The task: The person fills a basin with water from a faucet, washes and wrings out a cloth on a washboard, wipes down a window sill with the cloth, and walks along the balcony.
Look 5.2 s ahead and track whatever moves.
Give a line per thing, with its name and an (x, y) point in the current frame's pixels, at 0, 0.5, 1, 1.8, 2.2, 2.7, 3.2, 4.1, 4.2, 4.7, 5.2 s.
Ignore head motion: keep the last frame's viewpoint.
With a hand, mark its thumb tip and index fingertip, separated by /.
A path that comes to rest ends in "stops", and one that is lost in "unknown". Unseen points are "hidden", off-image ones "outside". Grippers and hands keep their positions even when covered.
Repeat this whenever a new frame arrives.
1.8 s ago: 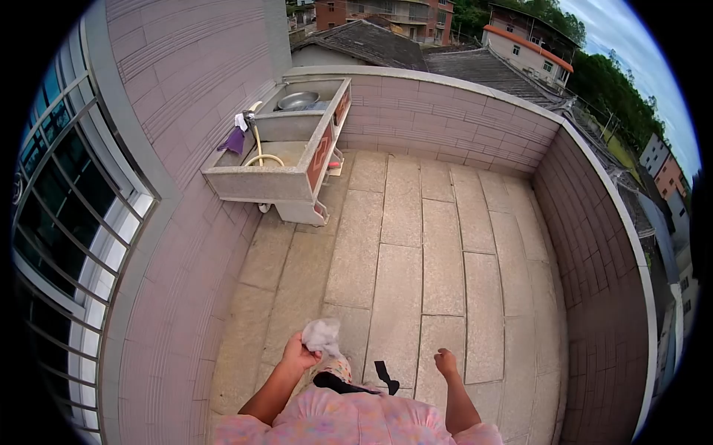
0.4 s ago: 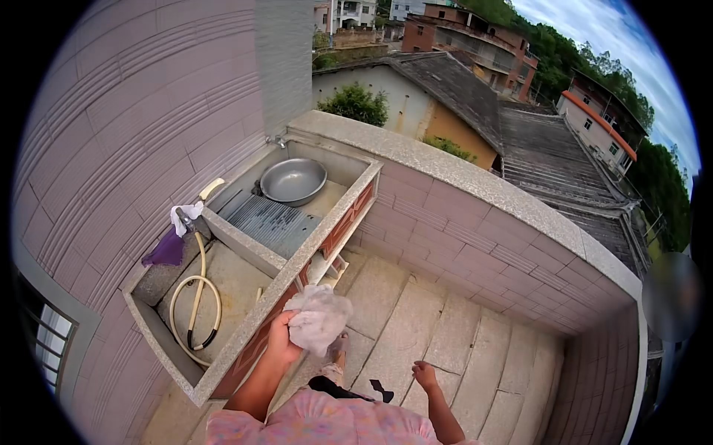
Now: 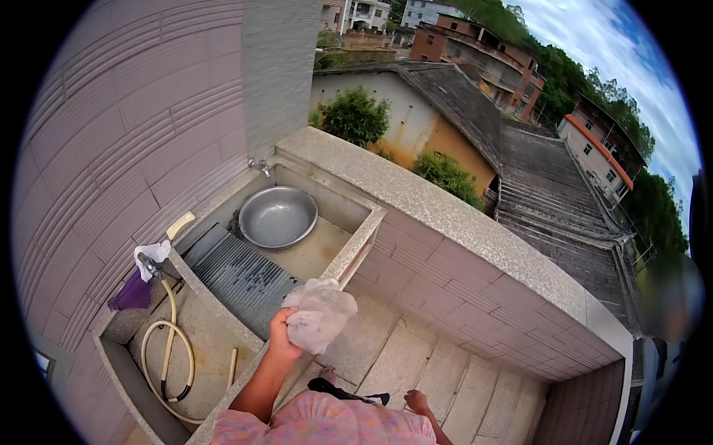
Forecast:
pale pinkish-grey cloth: (320, 315) (274, 190) (253, 226) (268, 160) stops
round metal basin: (277, 217) (277, 217) (278, 215) (273, 241) (273, 234) (268, 225) (250, 204) (276, 238) (276, 240) (275, 243) (273, 237)
left hand: (293, 309)/(310, 301) (246, 263)/(240, 258) (247, 299)/(235, 303) (282, 245)/(292, 255) (275, 236)/(279, 240) (265, 198)/(268, 203) (261, 169)/(264, 173) (272, 248)/(274, 250) (275, 253)/(279, 256) stops
right hand: (404, 396)/(406, 393) (351, 254)/(347, 253) (327, 193)/(322, 191) (322, 177)/(322, 175) (321, 178)/(323, 178) (322, 179)/(323, 178) (322, 176)/(325, 176) (308, 171)/(308, 172) (292, 164)/(290, 161) (265, 173)/(268, 172) (271, 164)/(275, 161)

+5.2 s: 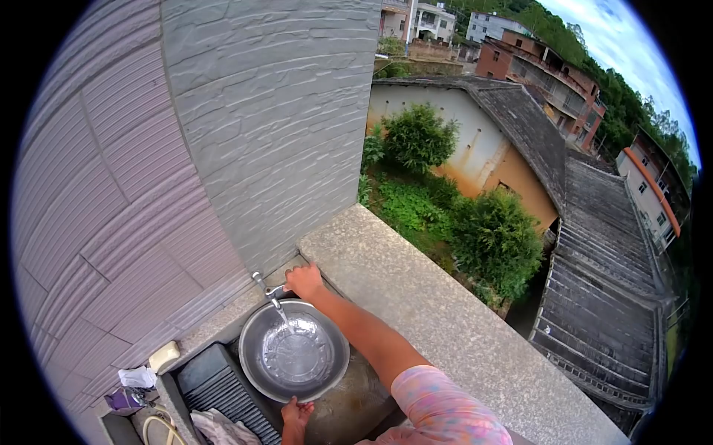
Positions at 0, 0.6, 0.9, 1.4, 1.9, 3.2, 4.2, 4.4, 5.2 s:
pale pinkish-grey cloth: (224, 429) (224, 429) outside outside (213, 424) (276, 336) (278, 330) (282, 332) (300, 343)
left hand: (292, 396)/(300, 399) (273, 411)/(275, 409) (254, 432)/(237, 428) (235, 442)/(227, 437) (219, 385)/(206, 371) (296, 351)/(283, 344) (319, 346)/(316, 354) (294, 334)/(294, 344) (332, 352)/(330, 348)
right hand: (286, 289)/(293, 279) (328, 383)/(326, 381) (347, 415)/(348, 413) (347, 413)/(347, 411) (328, 402)/(323, 383) (300, 345)/(289, 335) (300, 320)/(279, 329) (305, 335)/(295, 339) (323, 330)/(308, 338)

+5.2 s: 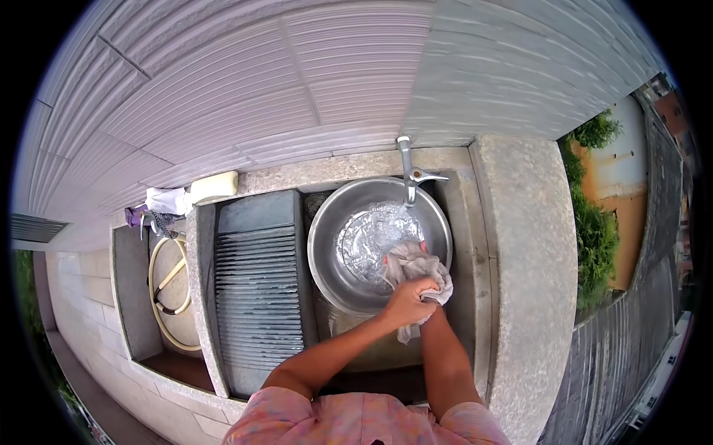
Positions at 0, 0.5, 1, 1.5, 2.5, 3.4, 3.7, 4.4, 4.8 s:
pale pinkish-grey cloth: (418, 278) (389, 257) (423, 278) (397, 256) (405, 269) (411, 292) (331, 327) (262, 339) (259, 336)
left hand: (435, 298)/(437, 292) (372, 234)/(360, 222) (429, 293)/(429, 289) (382, 228)/(375, 230) (406, 242)/(396, 244) (417, 321)/(427, 301) (297, 326)/(287, 301) (247, 313)/(256, 306) (241, 313)/(238, 311)
right hand: (436, 255)/(410, 250) (432, 262)/(428, 261) (436, 260)/(420, 253) (424, 253)/(417, 247) (417, 254)/(402, 249) (414, 262)/(399, 261) (340, 305)/(323, 307) (253, 320)/(264, 316) (244, 318)/(251, 308)

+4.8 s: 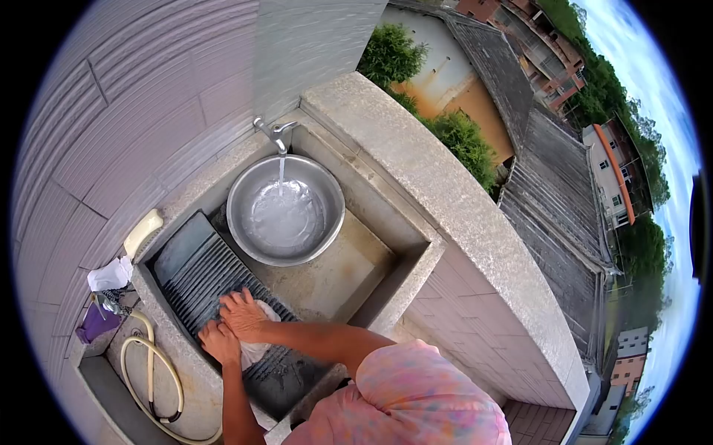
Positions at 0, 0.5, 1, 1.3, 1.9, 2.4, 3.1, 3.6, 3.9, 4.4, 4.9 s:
pale pinkish-grey cloth: (250, 334) (251, 346) (235, 323) (255, 340) (244, 325) (250, 333) (236, 315) (243, 325) (243, 323) (239, 321) (241, 315)
left hand: (222, 324)/(219, 327) (248, 343)/(239, 336) (209, 303)/(207, 304) (250, 334)/(245, 332) (240, 321)/(239, 322) (248, 333)/(244, 331) (215, 301)/(213, 299) (247, 331)/(243, 325) (215, 303)/(221, 307) (206, 299)/(205, 302) (210, 290)/(206, 292)
right hand: (227, 324)/(226, 312) (245, 337)/(246, 332) (223, 304)/(221, 293) (252, 329)/(255, 326) (248, 322)/(253, 318) (248, 329)/(251, 326) (217, 296)/(222, 294) (244, 325)/(247, 322) (225, 305)/(231, 300) (218, 296)/(222, 287) (217, 288)/(220, 276)

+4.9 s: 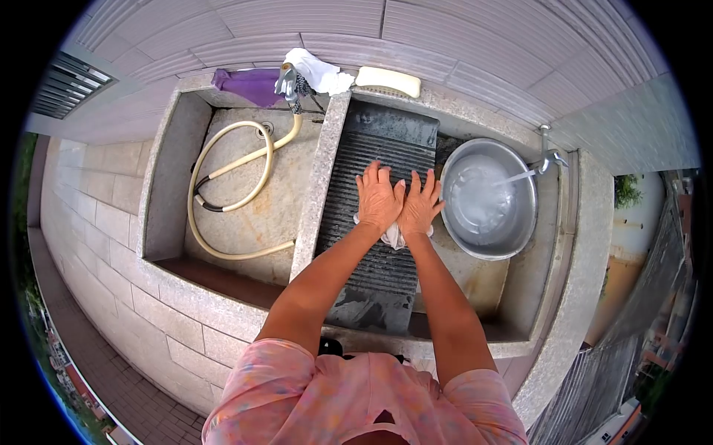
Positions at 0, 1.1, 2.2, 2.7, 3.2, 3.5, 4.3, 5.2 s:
pale pinkish-grey cloth: (392, 229) (388, 252) (524, 243) (539, 231) (500, 200) (491, 198) (489, 202) (504, 210)
round metal basin: (488, 199) (488, 199) (501, 204) (489, 199) stops
left hand: (399, 187)/(390, 182) (388, 227)/(389, 231) (502, 211)/(503, 217) (518, 206)/(509, 212) (468, 204)/(459, 188) (470, 193)/(468, 188) (478, 197)/(473, 180) (497, 194)/(484, 176)
right hand: (402, 191)/(412, 186) (396, 229)/(394, 232) (543, 228)/(540, 232) (560, 224)/(550, 219) (521, 230)/(531, 224) (500, 232)/(511, 222) (504, 221)/(512, 215) (537, 221)/(525, 219)

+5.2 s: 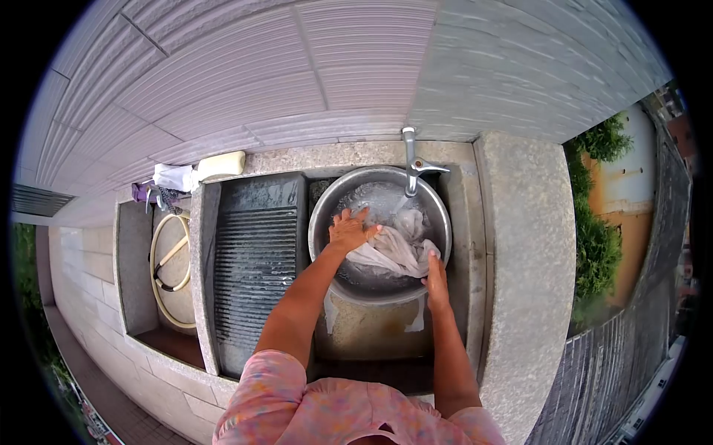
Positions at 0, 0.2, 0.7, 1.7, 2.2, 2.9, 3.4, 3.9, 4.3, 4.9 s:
pale pinkish-grey cloth: (392, 247) (399, 239) (402, 235) (375, 250) (420, 253) (405, 247) (401, 261) (395, 254) (422, 268) (387, 256)
left hand: (380, 230)/(367, 212) (380, 257)/(377, 240) (430, 247)/(416, 252) (395, 265)/(397, 258) (438, 262)/(427, 252) (406, 267)/(414, 250) (406, 221)/(392, 231) (384, 259)/(383, 246) (448, 299)/(447, 292) (360, 232)/(337, 219)
right hand: (432, 252)/(427, 248) (423, 246)/(414, 256) (424, 247)/(409, 242) (424, 255)/(419, 265) (418, 243)/(400, 250) (430, 242)/(418, 251) (421, 250)/(401, 245) (427, 245)/(432, 253) (437, 245)/(411, 242) (439, 257)/(432, 262)

